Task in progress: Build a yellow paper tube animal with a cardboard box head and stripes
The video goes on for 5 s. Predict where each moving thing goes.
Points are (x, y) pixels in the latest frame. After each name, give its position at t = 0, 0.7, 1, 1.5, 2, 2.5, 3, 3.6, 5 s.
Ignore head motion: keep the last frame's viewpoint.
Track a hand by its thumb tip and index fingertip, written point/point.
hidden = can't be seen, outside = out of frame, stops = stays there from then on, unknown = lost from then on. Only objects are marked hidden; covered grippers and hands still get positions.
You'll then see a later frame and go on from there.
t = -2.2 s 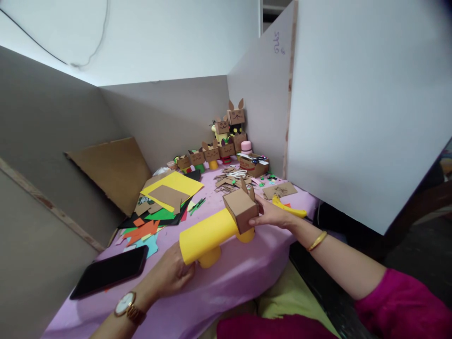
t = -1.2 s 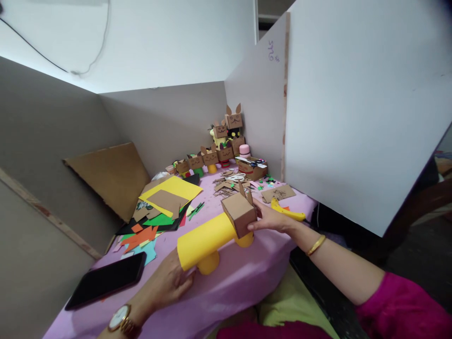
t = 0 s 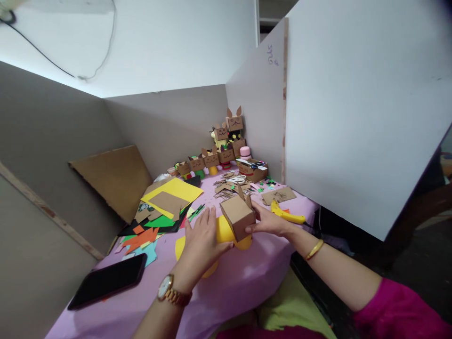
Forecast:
yellow paper tube animal with cardboard box head: (223, 229) (224, 228) (220, 232) (219, 236) (218, 235) (218, 236) (217, 231) (218, 229) (210, 227)
left hand: (228, 241)/(216, 209) (228, 237)/(222, 208) (217, 232)/(203, 206) (172, 275)/(171, 259) (198, 277)/(200, 256) (199, 273)/(204, 256) (176, 287)/(171, 273) (191, 303)/(187, 287) (200, 248)/(191, 248)
right hand: (245, 234)/(238, 199) (245, 233)/(238, 198) (246, 233)/(238, 198) (244, 233)/(237, 197) (243, 232)/(236, 199) (243, 233)/(234, 201) (239, 228)/(236, 197) (251, 236)/(258, 204) (234, 232)/(239, 196)

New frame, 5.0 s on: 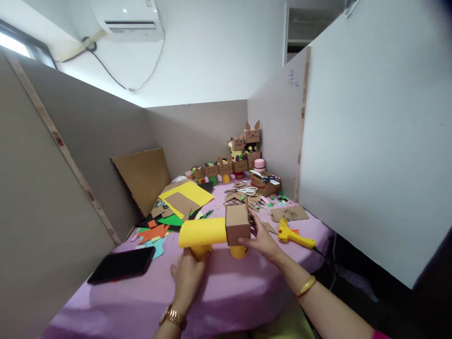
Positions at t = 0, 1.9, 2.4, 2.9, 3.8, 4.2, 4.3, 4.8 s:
yellow paper tube animal with cardboard box head: (215, 232) (219, 239) (223, 245) (222, 243) (208, 233) (209, 232) (207, 233) (204, 228)
right hand: (238, 241)/(247, 206) (242, 237)/(242, 205) (264, 246)/(267, 224) (245, 240)/(249, 213) (232, 230)/(237, 205) (226, 230)/(227, 213) (226, 230)/(225, 213) (245, 236)/(246, 227)

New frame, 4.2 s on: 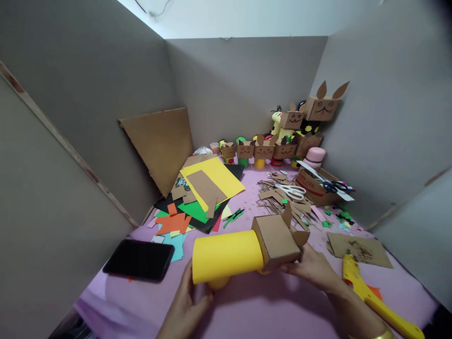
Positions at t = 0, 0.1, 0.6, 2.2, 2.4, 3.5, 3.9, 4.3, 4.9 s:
bunch of green and black paper strips: (234, 217) (234, 217) (234, 217) (238, 212) (231, 199) (252, 308) stops
left hand: (209, 287)/(201, 259) (206, 284)/(201, 258) (174, 202)/(171, 198) (236, 216)/(234, 212) (231, 207)/(228, 207) (236, 311)/(242, 308) (234, 297)/(238, 298) (227, 311)/(230, 304) (222, 319)/(219, 332)
right hand: (277, 267)/(271, 230) (276, 268)/(270, 229) (292, 266)/(289, 246) unknown

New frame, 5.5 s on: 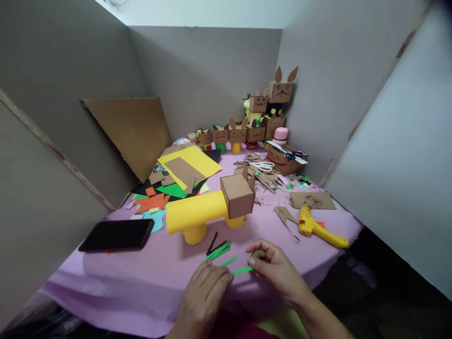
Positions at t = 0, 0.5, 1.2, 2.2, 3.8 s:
single green paper strip: (242, 270) (255, 253) (262, 247) stops
yellow glue gun: (319, 231) (319, 231) (319, 231) (319, 231) (328, 218)
left hand: (221, 283)/(233, 279) (234, 264)/(239, 254) (259, 277)/(261, 261) (253, 282)/(249, 260) (255, 277)/(251, 254)
right hand: (248, 258)/(250, 254) (262, 243)/(256, 239) (271, 257)/(267, 243) (269, 259)/(260, 245) (334, 229)/(327, 221)

